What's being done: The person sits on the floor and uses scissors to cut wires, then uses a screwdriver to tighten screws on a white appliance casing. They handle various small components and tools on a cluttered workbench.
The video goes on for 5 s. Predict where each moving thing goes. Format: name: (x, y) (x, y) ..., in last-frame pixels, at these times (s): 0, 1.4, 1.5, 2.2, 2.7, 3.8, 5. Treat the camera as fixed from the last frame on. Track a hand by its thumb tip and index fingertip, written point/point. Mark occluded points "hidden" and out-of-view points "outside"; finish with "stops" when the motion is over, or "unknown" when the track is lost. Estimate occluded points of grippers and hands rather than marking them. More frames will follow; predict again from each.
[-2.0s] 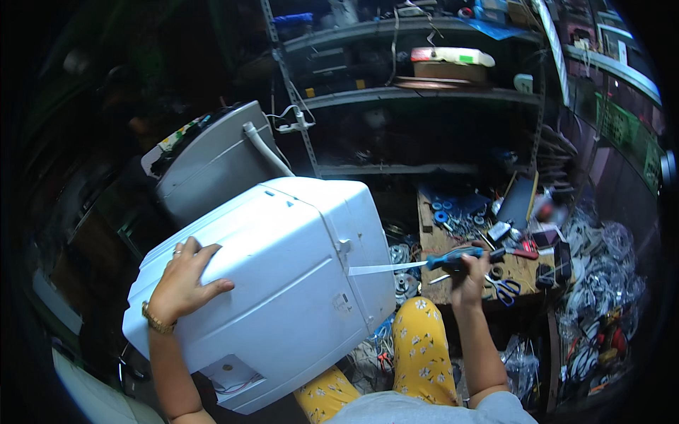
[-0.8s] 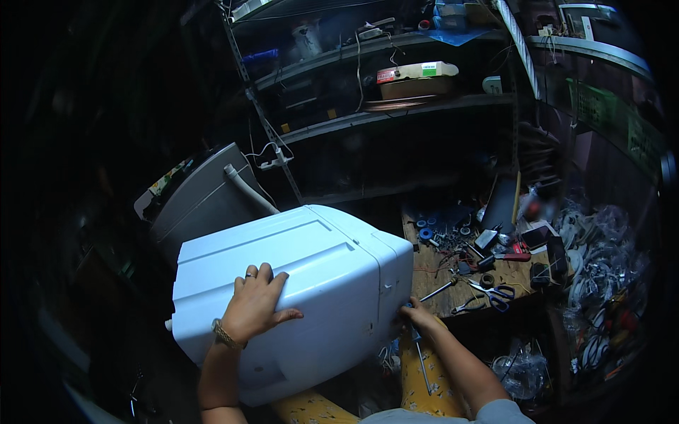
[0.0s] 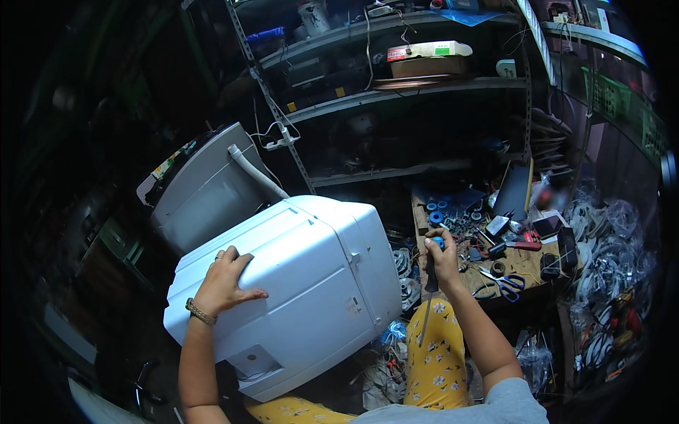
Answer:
white appliance casing: (284, 291) (283, 294) (286, 292) (274, 291) (274, 288) (275, 287) (269, 289)
blue and black handled screwdriver: (431, 288) (435, 294) (435, 294) (391, 279) (393, 278) (394, 267) (398, 255)
left hand: (269, 300)/(249, 259) (283, 306)/(257, 281) (285, 305)/(260, 281) (343, 259)/(328, 221) (342, 258)/(328, 221) (336, 256)/(327, 220) (336, 254)/(325, 222)
right hand: (428, 242)/(430, 237) (460, 309)/(454, 296) (450, 316)/(447, 297) (410, 297)/(404, 281) (417, 286)/(409, 278) (420, 274)/(413, 279) (434, 258)/(435, 254)

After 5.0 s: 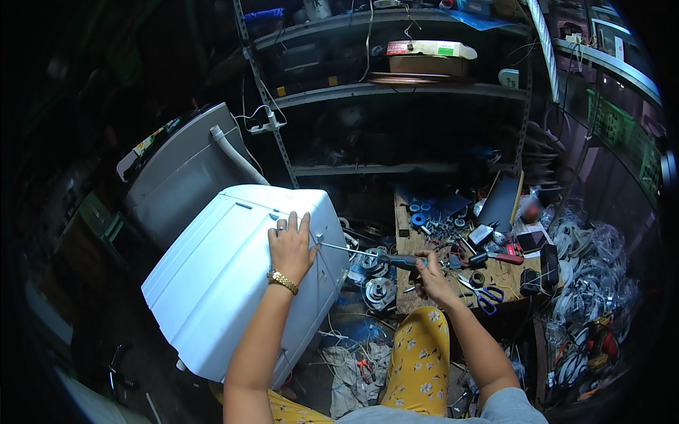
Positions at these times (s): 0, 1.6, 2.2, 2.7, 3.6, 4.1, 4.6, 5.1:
right hand: (416, 263)/(417, 259) (419, 256)/(420, 248) (422, 254)/(421, 247) (420, 254)/(421, 250) (415, 266)/(411, 260) (410, 273)/(412, 261) (410, 268)/(416, 255) (400, 278)/(402, 260)

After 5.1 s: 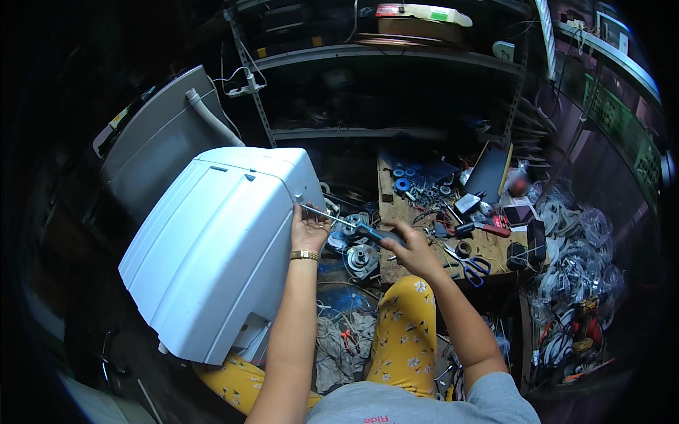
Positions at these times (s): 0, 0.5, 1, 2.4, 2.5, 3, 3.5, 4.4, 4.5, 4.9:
blue and black handled screwdriver: (355, 227) (372, 246) (380, 249) (342, 327) (343, 326) (342, 329) (344, 329) (346, 310) stops
left hand: (296, 203)/(304, 207) (295, 205)/(301, 205) (320, 277)/(319, 278) (315, 297)/(316, 293) (315, 298)/(316, 292) (313, 298)/(315, 293) (312, 298)/(316, 294) (209, 261)/(209, 250) stops
right hand: (384, 245)/(386, 225) (394, 262)/(391, 254) (398, 267)/(395, 261) (359, 345)/(357, 338) (359, 344)/(357, 338) (358, 345)/(356, 338) (360, 343)/(355, 338) (355, 326)/(358, 313) (358, 321)/(358, 315) (357, 320)/(366, 311)

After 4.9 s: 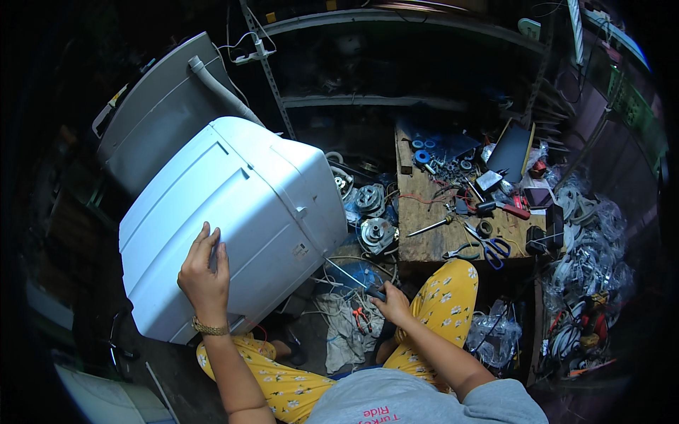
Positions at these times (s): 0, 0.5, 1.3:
left hand: (218, 245)/(217, 234) (337, 272)/(340, 274) (339, 268)/(347, 265)
right hand: (372, 299)/(382, 289) (366, 298)/(378, 289) (394, 305)/(386, 313)

